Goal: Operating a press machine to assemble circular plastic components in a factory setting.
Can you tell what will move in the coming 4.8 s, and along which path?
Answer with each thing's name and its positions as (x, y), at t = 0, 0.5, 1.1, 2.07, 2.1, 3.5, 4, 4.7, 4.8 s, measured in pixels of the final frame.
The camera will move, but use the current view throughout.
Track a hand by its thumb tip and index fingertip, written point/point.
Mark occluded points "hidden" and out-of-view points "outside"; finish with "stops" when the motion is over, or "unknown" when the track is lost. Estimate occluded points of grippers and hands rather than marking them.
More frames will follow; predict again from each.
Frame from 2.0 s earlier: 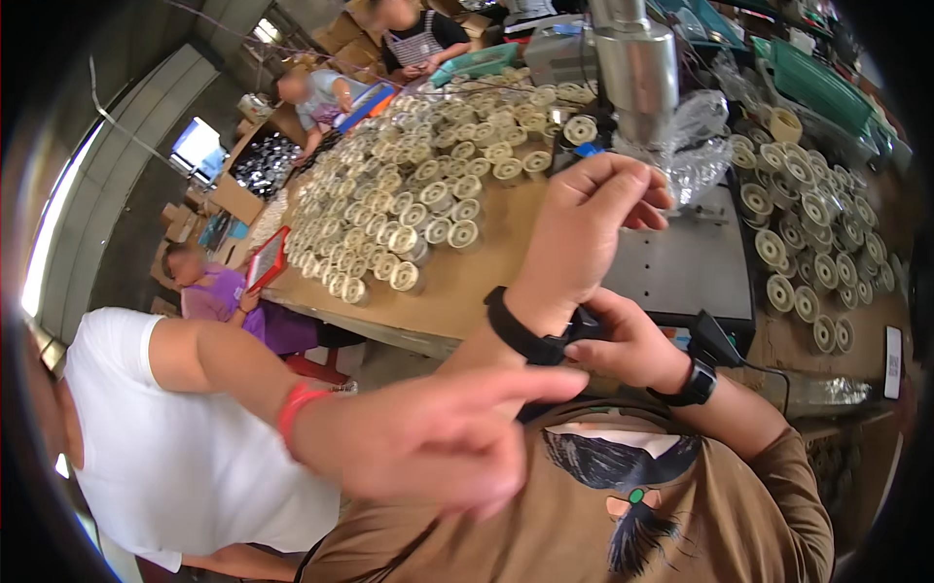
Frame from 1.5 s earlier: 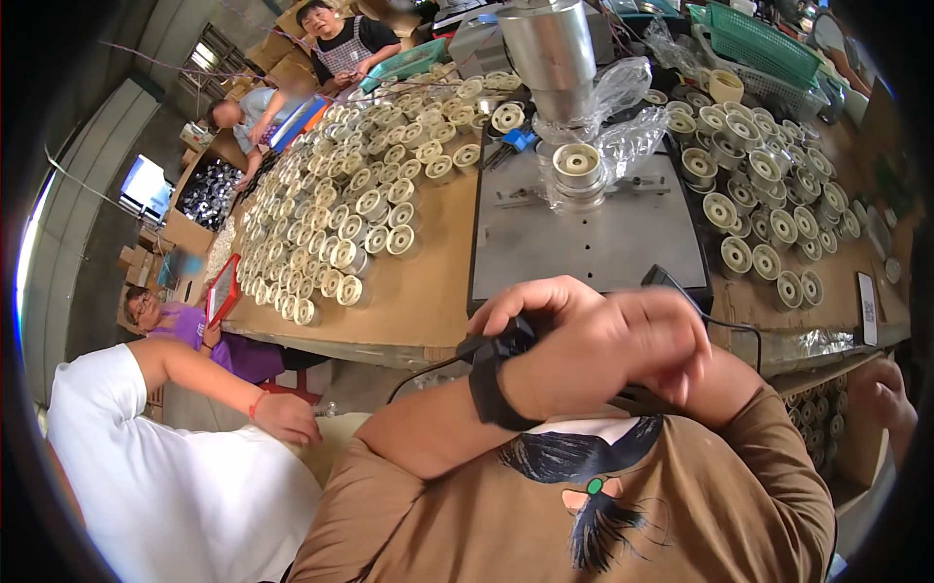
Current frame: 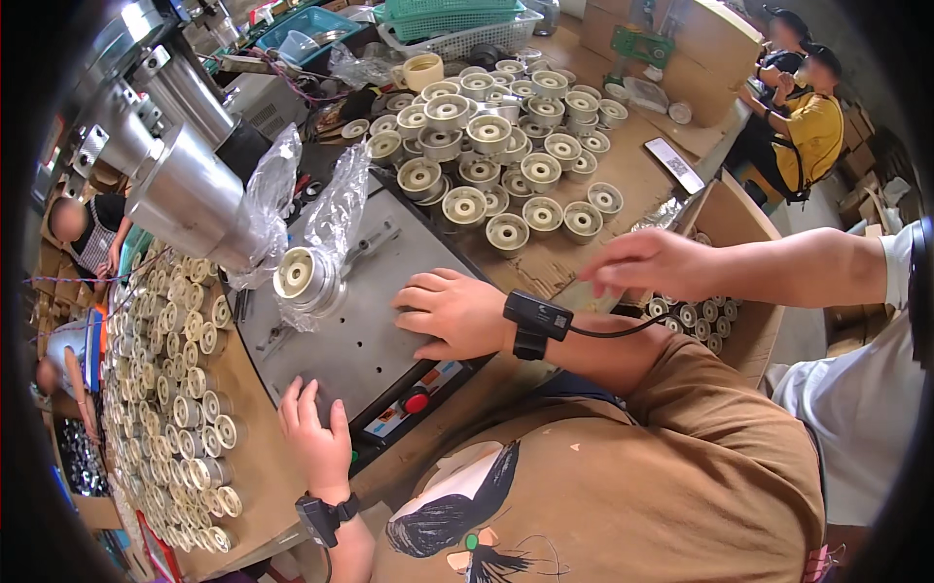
left hand: (336, 406)/(314, 386) (335, 408)/(312, 387) (352, 436)/(327, 411) (469, 359)/(457, 327) (469, 358)/(460, 327) (594, 466)/(607, 380) (539, 422)/(542, 416) (335, 396)/(350, 382) (269, 442)/(299, 426)
right hand: (426, 355)/(405, 324) (425, 358)/(408, 333) (414, 294)/(375, 306) (351, 176)/(333, 192) (351, 182)/(336, 196) (282, 249)/(295, 226) (237, 5)/(213, 40) (412, 58)/(400, 74) (366, 106)/(359, 124)

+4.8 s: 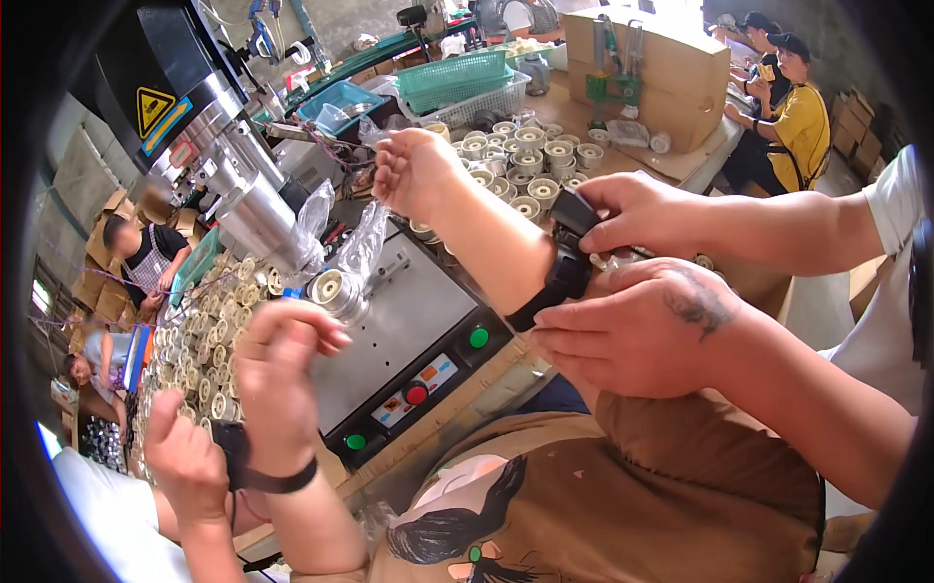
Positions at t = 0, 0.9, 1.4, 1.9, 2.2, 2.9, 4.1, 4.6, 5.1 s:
left hand: (298, 319)/(320, 321) (214, 295)/(234, 301) (184, 315)/(203, 318) (161, 432)/(169, 429) (182, 401)/(190, 398) (136, 347)/(152, 348) (159, 363)/(172, 364) (164, 339)/(174, 341) (195, 300)/(211, 304)
right hand: (390, 152)/(386, 164) (390, 185)/(394, 191) (362, 221)/(364, 221) (341, 267)/(353, 260) (359, 256)/(370, 247) (440, 263)/(440, 254) (444, 245)/(442, 234) (418, 230)/(415, 220) (326, 316)/(314, 303)

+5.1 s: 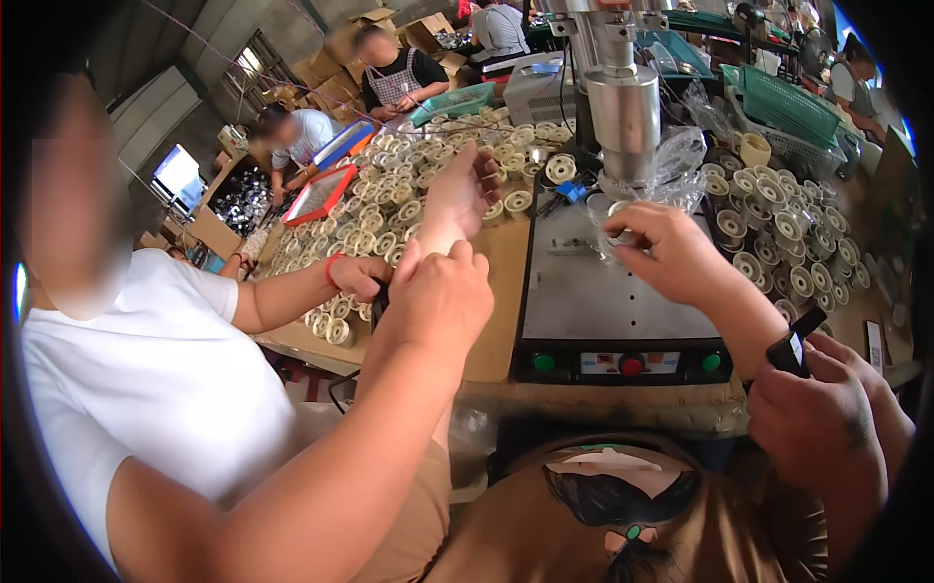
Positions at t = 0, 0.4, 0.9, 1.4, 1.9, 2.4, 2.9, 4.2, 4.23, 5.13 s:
left hand: (468, 143)/(483, 157) (533, 283)/(519, 281) (505, 255)/(494, 244) (475, 210)/(467, 205) (490, 237)/(483, 236) (544, 241)/(539, 244) (560, 269)/(558, 272) (533, 217)/(522, 219) (531, 222)/(521, 223) (542, 297)/(543, 284)
right hand: (622, 250)/(615, 230) (608, 295)/(590, 267) (646, 274)/(637, 253) (680, 242)/(679, 232) (736, 209)/(735, 200) (775, 192)/(774, 188) (774, 202)/(773, 198) (744, 261)/(743, 253) (738, 264)/(737, 256) (684, 289)/(690, 286)

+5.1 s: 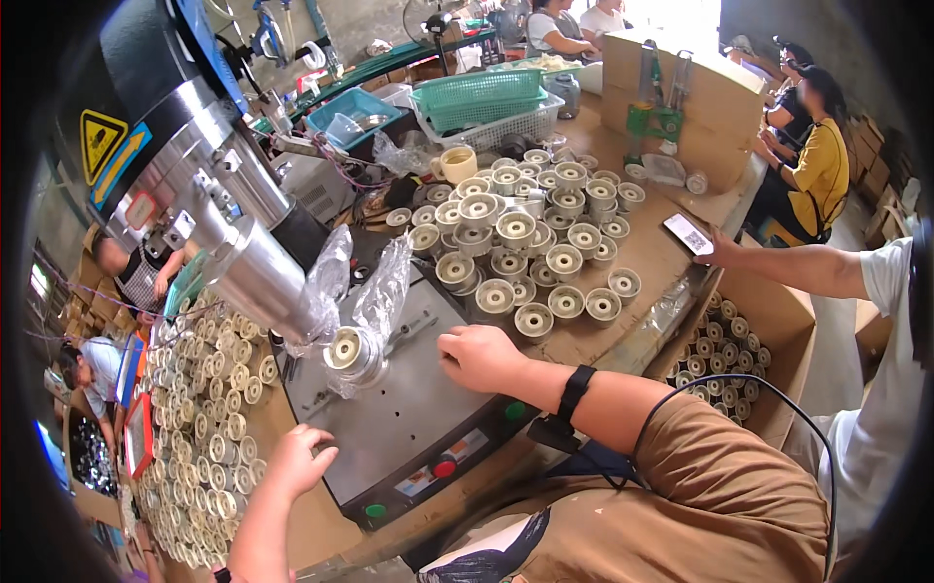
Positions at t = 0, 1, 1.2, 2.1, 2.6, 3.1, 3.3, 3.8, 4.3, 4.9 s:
left hand: (334, 456)/(328, 443) (339, 442)/(329, 439) (357, 427)/(346, 425) (344, 443)/(333, 437) (360, 433)/(345, 437) (358, 423)/(343, 423) (354, 434)/(340, 440) (355, 435)/(332, 428) (342, 425)/(328, 433) (344, 424)/(329, 426)

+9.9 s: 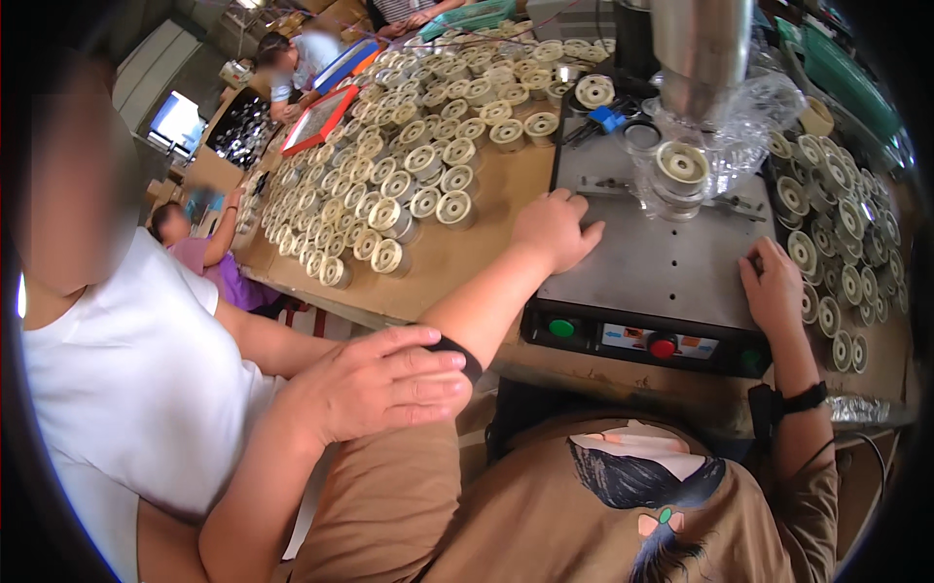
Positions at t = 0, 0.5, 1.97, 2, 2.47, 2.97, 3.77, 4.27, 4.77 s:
left hand: (597, 229)/(575, 224) (595, 225)/(569, 226) (593, 234)/(580, 208) (593, 236)/(582, 208) (586, 218)/(571, 184) (554, 232)/(565, 210) (561, 145)/(562, 154) (618, 209)/(609, 189) (523, 247)/(503, 203)
right hand: (748, 265)/(758, 260) (745, 265)/(755, 260) (755, 207)/(762, 212) (750, 203)/(757, 207) (759, 222)/(765, 223) (751, 210)/(757, 210) (722, 242)/(731, 246) (722, 255)/(731, 252) (721, 268)/(730, 267)

